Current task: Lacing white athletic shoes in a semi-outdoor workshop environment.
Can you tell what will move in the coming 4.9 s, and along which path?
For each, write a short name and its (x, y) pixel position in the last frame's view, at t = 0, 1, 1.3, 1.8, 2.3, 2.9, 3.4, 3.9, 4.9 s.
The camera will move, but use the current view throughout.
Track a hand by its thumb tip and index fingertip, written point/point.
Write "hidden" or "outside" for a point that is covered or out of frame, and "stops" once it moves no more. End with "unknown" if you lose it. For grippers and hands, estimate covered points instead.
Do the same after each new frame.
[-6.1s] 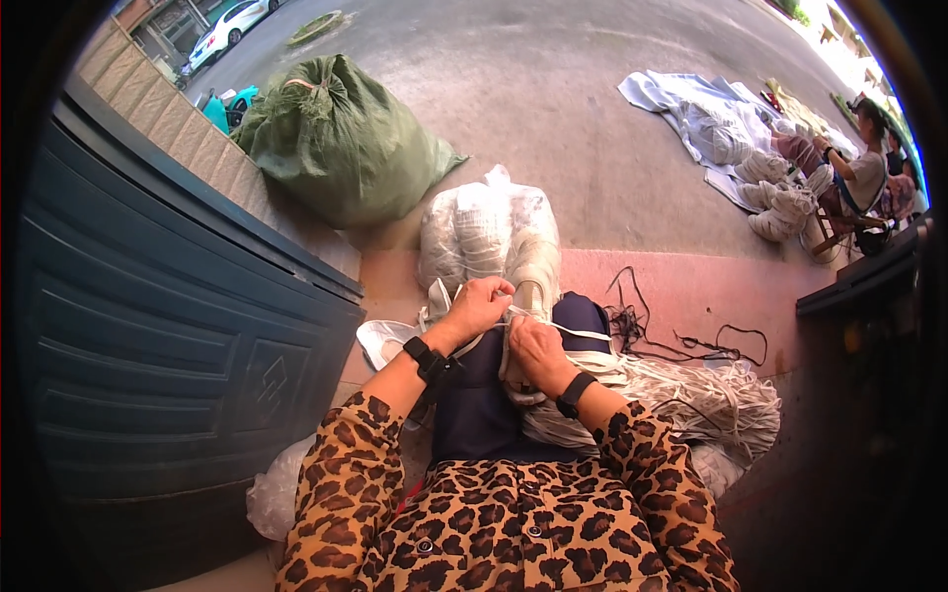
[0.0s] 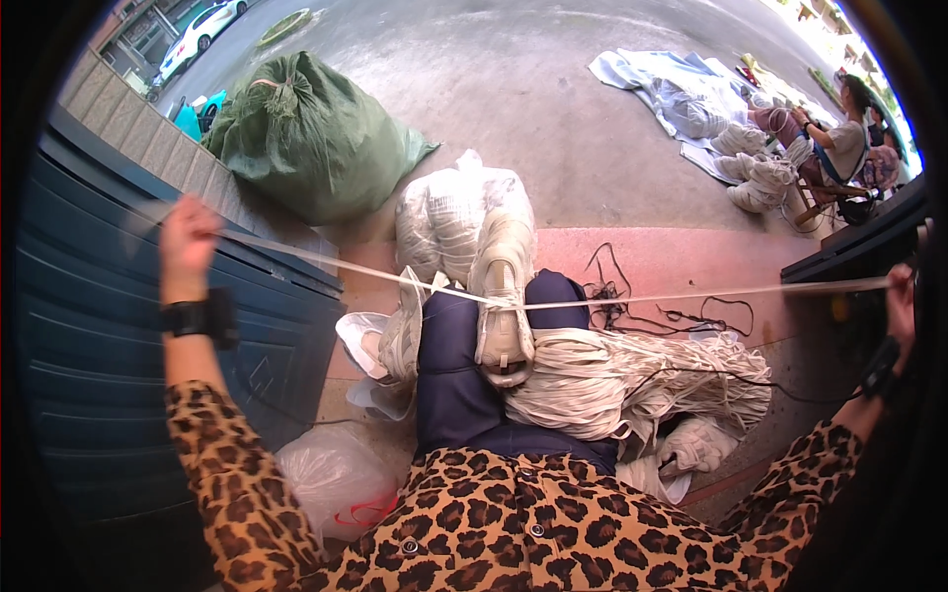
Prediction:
white athletic shoe upper: (504, 326) (493, 321) (496, 323) (494, 322) (490, 335) (497, 344) (498, 330) (496, 332) (490, 326)
flat white shoelace: (507, 303) (490, 307) (494, 307) (494, 310) (506, 308) (515, 307) (525, 291) (568, 315) (483, 309)
right hand: (911, 278)/(910, 272) (519, 325)/(521, 323) (521, 322)/(522, 319) (512, 327)/(516, 319) (512, 326)/(513, 320) (505, 336)/(505, 327) (548, 321)/(542, 310) (881, 240)/(877, 240) (491, 327)/(494, 322)

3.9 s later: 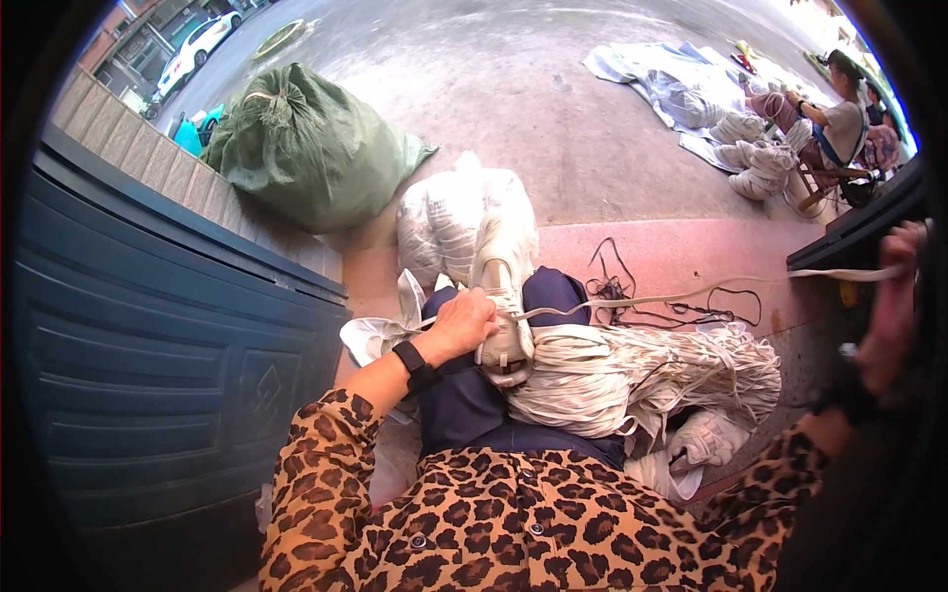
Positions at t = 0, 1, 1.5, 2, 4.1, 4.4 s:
white athletic shoe upper: (504, 329) (497, 322) (497, 318) (497, 317) (504, 350) (504, 350)
flat white shoelace: (570, 309) (491, 305) (490, 304) (488, 302) (627, 297) (566, 262)
left hand: (495, 323)/(492, 318) (484, 316)/(479, 315) (483, 335)/(482, 319) (476, 311)/(477, 297) (580, 357)/(611, 291) (488, 249)/(505, 263)
right hand: (894, 225)/(890, 226) (498, 323)/(502, 318) stops

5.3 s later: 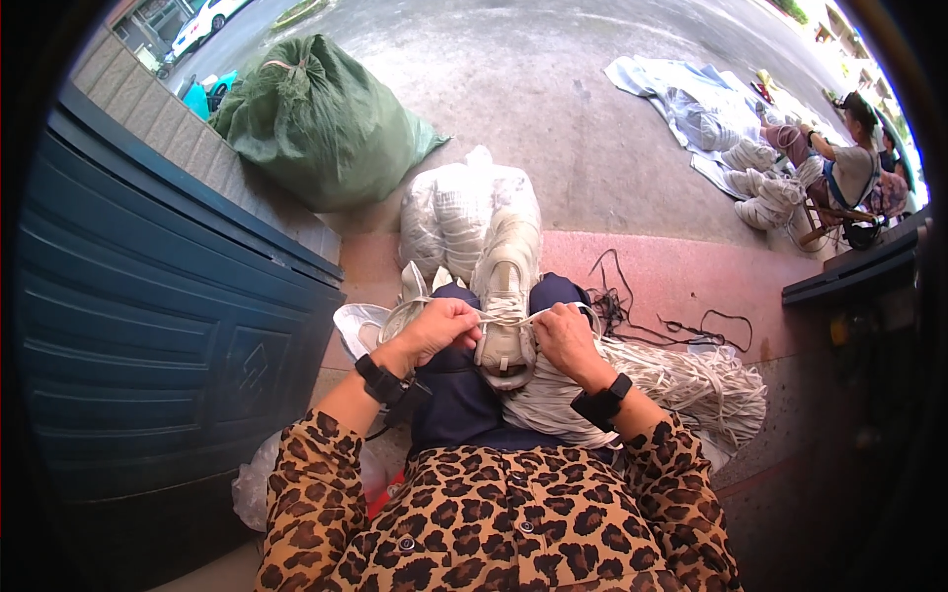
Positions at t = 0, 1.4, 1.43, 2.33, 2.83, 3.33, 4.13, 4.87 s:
flat white shoelace: (505, 318) (504, 318) (504, 318) (516, 317) (517, 298) (606, 317) (500, 315) (576, 312)
left hand: (475, 317)/(479, 321) (474, 323)/(473, 324) (475, 323)/(474, 324) (504, 333)/(504, 320) (509, 300)/(505, 296) (507, 307)/(502, 301) (480, 323)/(471, 320) (483, 317)/(480, 313)
right hand: (537, 327)/(541, 328) (530, 327)/(536, 325) (530, 327)/(536, 325) (536, 333)/(536, 328) (530, 328)/(525, 320) (893, 240)/(875, 266) (499, 339)/(503, 337) unknown

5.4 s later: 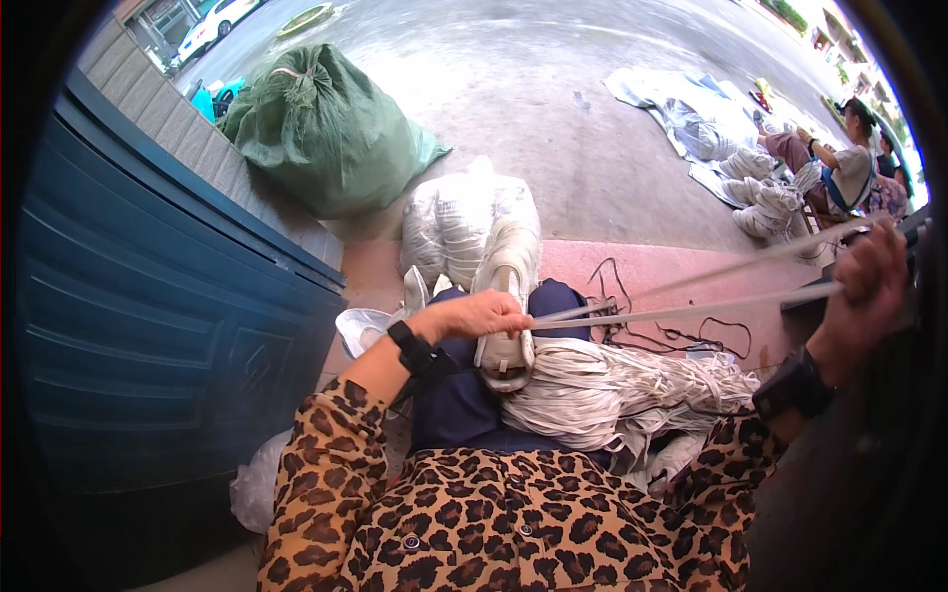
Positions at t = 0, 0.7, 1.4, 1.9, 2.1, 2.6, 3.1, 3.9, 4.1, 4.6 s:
flat white shoelace: (570, 318) (473, 326) (504, 323) stops
left hand: (524, 318)/(516, 329) (310, 240)/(312, 246) (496, 333)/(496, 331) (495, 335)/(492, 327) (505, 370)/(500, 359) (501, 369)/(499, 369) (497, 338)/(491, 328) (490, 316)/(491, 329) (488, 325)/(486, 342) (490, 326)/(478, 330)
right hand: (892, 239)/(891, 249) (522, 335)/(521, 335) (522, 335)/(515, 334) (517, 327)/(518, 321) (522, 334)/(517, 328) (526, 329)/(523, 326) (509, 335)/(505, 326) (511, 313)/(509, 319) (512, 317)/(509, 322) (517, 321)/(512, 326)

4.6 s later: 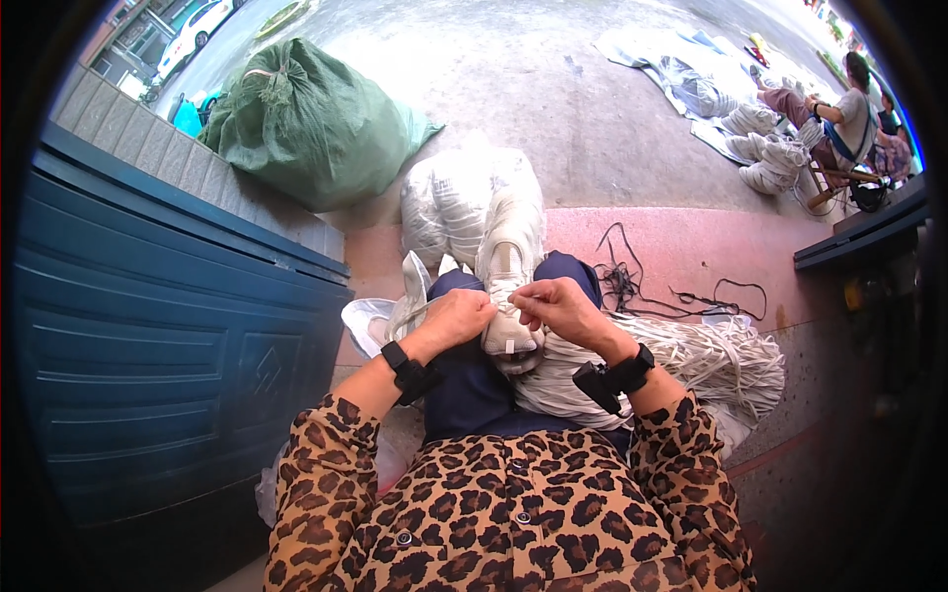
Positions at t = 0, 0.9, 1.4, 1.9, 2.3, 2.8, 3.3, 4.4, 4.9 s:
flat white shoelace: (502, 299) (502, 300) (504, 300) (506, 299) (506, 289) (522, 295) (509, 307) stops
left hand: (491, 305)/(480, 310) (493, 304)/(483, 306) (494, 304)/(487, 303) (497, 306)/(494, 304) (513, 305)/(513, 302) (517, 301)/(515, 295) (347, 253)/(355, 258) (473, 313)/(472, 314) (474, 307)/(473, 313)
right hand: (516, 299)/(513, 305) (515, 303)/(510, 307) (518, 303)/(512, 307) (520, 302)/(515, 308) (504, 281)/(505, 282) (532, 316)/(536, 309) (746, 278)/(747, 290) (547, 309)/(551, 312) (546, 306)/(549, 310)

